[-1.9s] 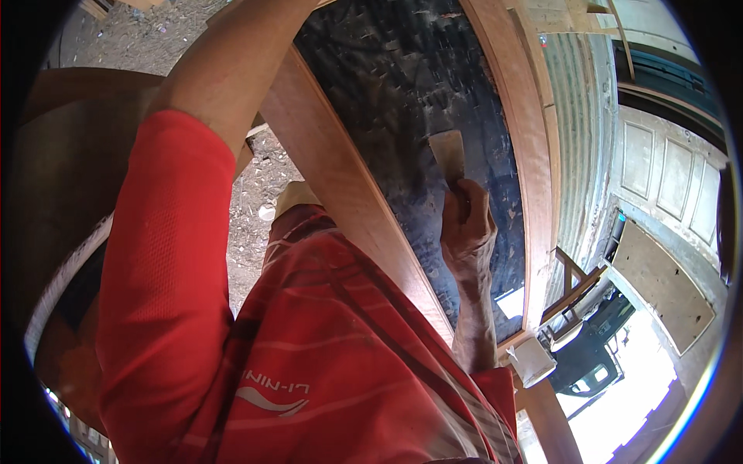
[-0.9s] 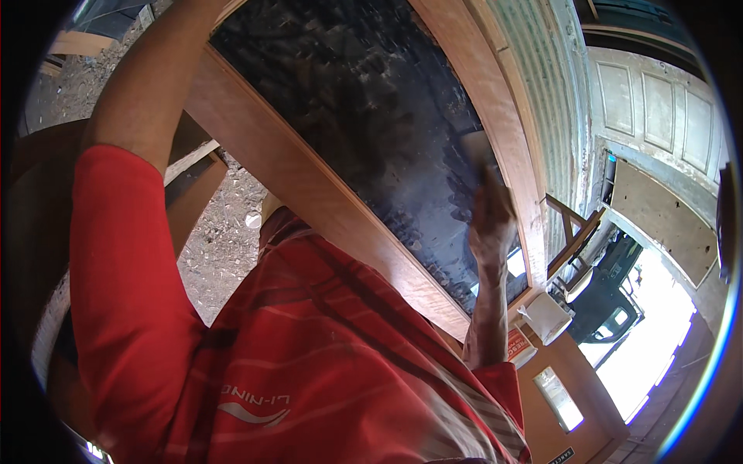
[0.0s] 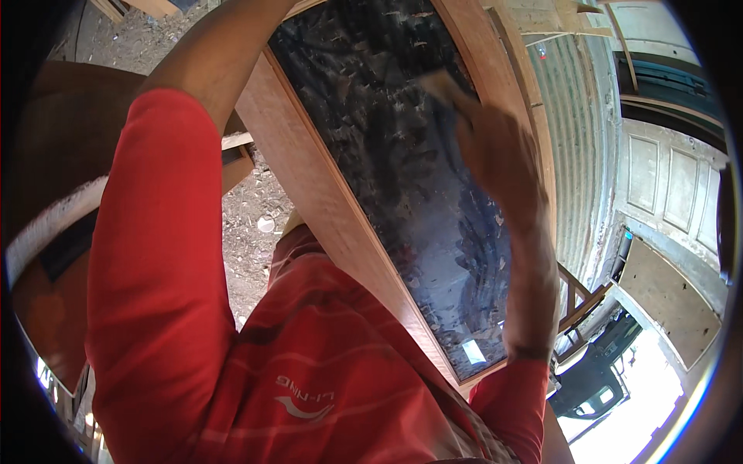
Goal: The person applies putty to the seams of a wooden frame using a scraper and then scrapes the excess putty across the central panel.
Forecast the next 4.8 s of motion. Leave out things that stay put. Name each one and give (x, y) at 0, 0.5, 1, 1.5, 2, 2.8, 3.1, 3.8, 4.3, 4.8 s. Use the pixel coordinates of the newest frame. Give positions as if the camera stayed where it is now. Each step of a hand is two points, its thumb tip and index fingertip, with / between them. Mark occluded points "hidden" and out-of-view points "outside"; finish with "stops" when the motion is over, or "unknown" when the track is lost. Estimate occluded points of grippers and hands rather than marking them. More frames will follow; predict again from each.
metal putty scraper with dark handle: (450, 94) (461, 85) (462, 106) (453, 100) (449, 56) (447, 83) (430, 60) (424, 41) (442, 44) (418, 21)
right hand: (459, 118)/(459, 98) (479, 120)/(478, 101) (479, 136)/(476, 121) (470, 123)/(463, 101) (477, 84)/(469, 69) (463, 106)/(460, 84) (447, 76)/(439, 53) (448, 65)/(438, 42) (457, 68)/(453, 47) (437, 42)/(429, 20)

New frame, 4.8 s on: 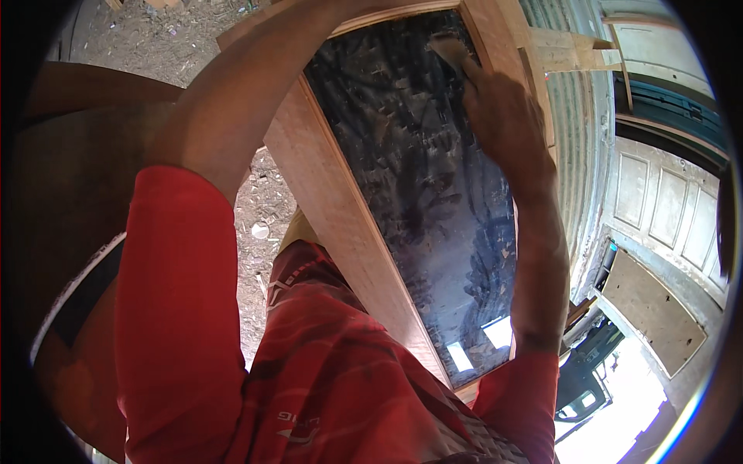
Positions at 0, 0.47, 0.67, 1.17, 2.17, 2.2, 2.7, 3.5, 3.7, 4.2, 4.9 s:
metal putty scraper with dark handle: (456, 58) (473, 108) (475, 67) (475, 104) (480, 101) (477, 90) (459, 99) (480, 151) (458, 112) (478, 173) (476, 159)
right hand: (473, 85)/(466, 58) (491, 133)/(490, 109) (491, 108)/(490, 79) (497, 133)/(493, 111) (503, 125)/(494, 99) (505, 124)/(495, 97) (487, 121)/(474, 97) (502, 173)/(488, 144) (485, 143)/(472, 109) (496, 197)/(486, 168) (493, 187)/(486, 160)

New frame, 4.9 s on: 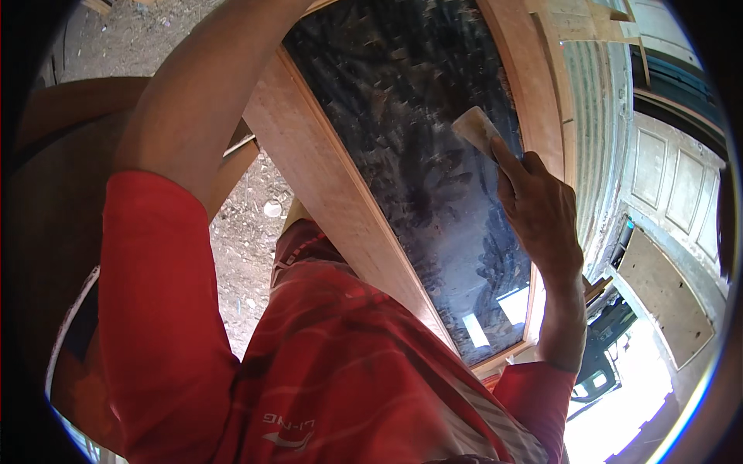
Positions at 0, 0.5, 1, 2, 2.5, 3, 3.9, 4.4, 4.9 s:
metal putty scraper with dark handle: (482, 133) (477, 153) (427, 71) (459, 167) (446, 116) (420, 65) (440, 45) (435, 46) (420, 60)
right hand: (501, 165)/(492, 134) (498, 196)/(489, 158) (464, 111)/(451, 72) (485, 204)/(473, 162) (469, 167)/(465, 131) (459, 113)/(437, 60) (461, 81)/(457, 49) (450, 76)/(450, 44) (447, 91)/(436, 59)

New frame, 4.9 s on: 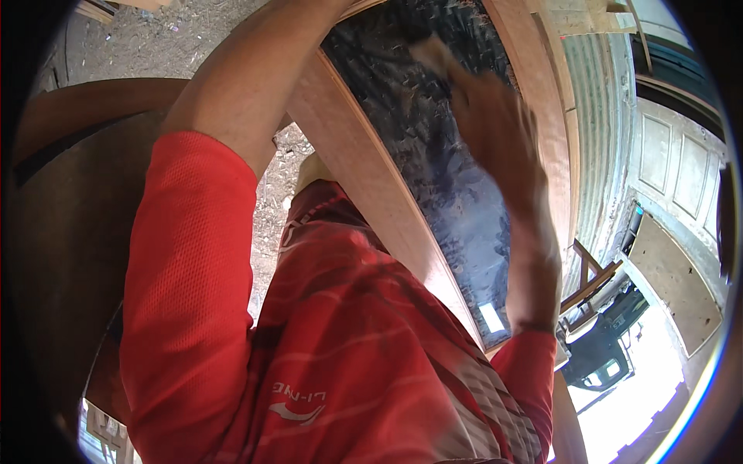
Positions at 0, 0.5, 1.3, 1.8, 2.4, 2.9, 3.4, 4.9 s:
metal putty scraper with dark handle: (438, 59) (431, 44) (450, 113) (475, 182) (449, 101) (453, 98) (430, 82) (408, 66)
right hand: (463, 86)/(451, 58) (455, 61)/(428, 30) (472, 144)/(468, 120) (489, 208)/(486, 183) (473, 138)/(470, 110) (472, 128)/(466, 102) (457, 117)/(449, 90) (434, 87)/(410, 54)

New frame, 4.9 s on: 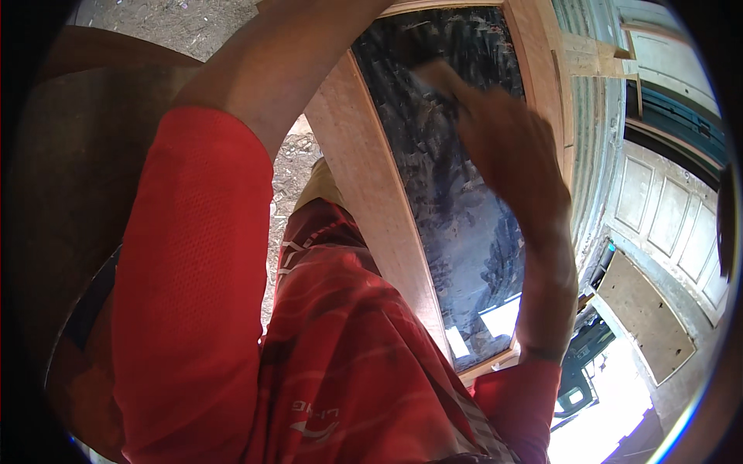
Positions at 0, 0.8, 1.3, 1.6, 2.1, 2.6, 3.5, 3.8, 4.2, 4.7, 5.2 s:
metal putty scraper with dark handle: (443, 80) (469, 141) (452, 135) (438, 124) (401, 57) (389, 53) (399, 99) (468, 123) (462, 65) (454, 131) (520, 128)
right hand: (465, 107)/(449, 69) (493, 179)/(482, 142) (478, 178)/(473, 141) (470, 164)/(461, 128) (424, 104)/(424, 70) (408, 99)/(406, 61) (420, 150)/(420, 125) (479, 163)/(481, 137) (474, 99)/(472, 67) (465, 170)/(468, 142) (527, 161)/(535, 145)

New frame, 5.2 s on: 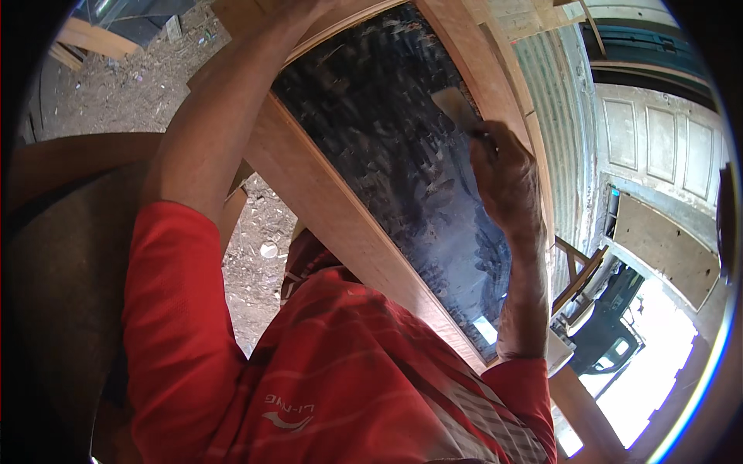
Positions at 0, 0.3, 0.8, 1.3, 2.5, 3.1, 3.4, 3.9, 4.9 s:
metal putty scraper with dark handle: (460, 114) (486, 152) (508, 246) (515, 254) hidden (521, 282) (492, 241) (450, 182) (431, 58)
left hand: outside outside (408, 5)/outside (466, 164)/(469, 107) (378, 226)/(357, 179) (375, 241)/(339, 185) (373, 212)/(363, 185) (381, 213)/(377, 195) (333, 168)/(327, 156)
right hand: (477, 144)/(480, 126) (493, 185)/(503, 177) (500, 260)/(513, 254) (502, 262)/(504, 260) (503, 300)/(502, 294) (505, 286)/(510, 281) (482, 260)/(500, 238) (464, 208)/(460, 186) (450, 78)/(443, 57)

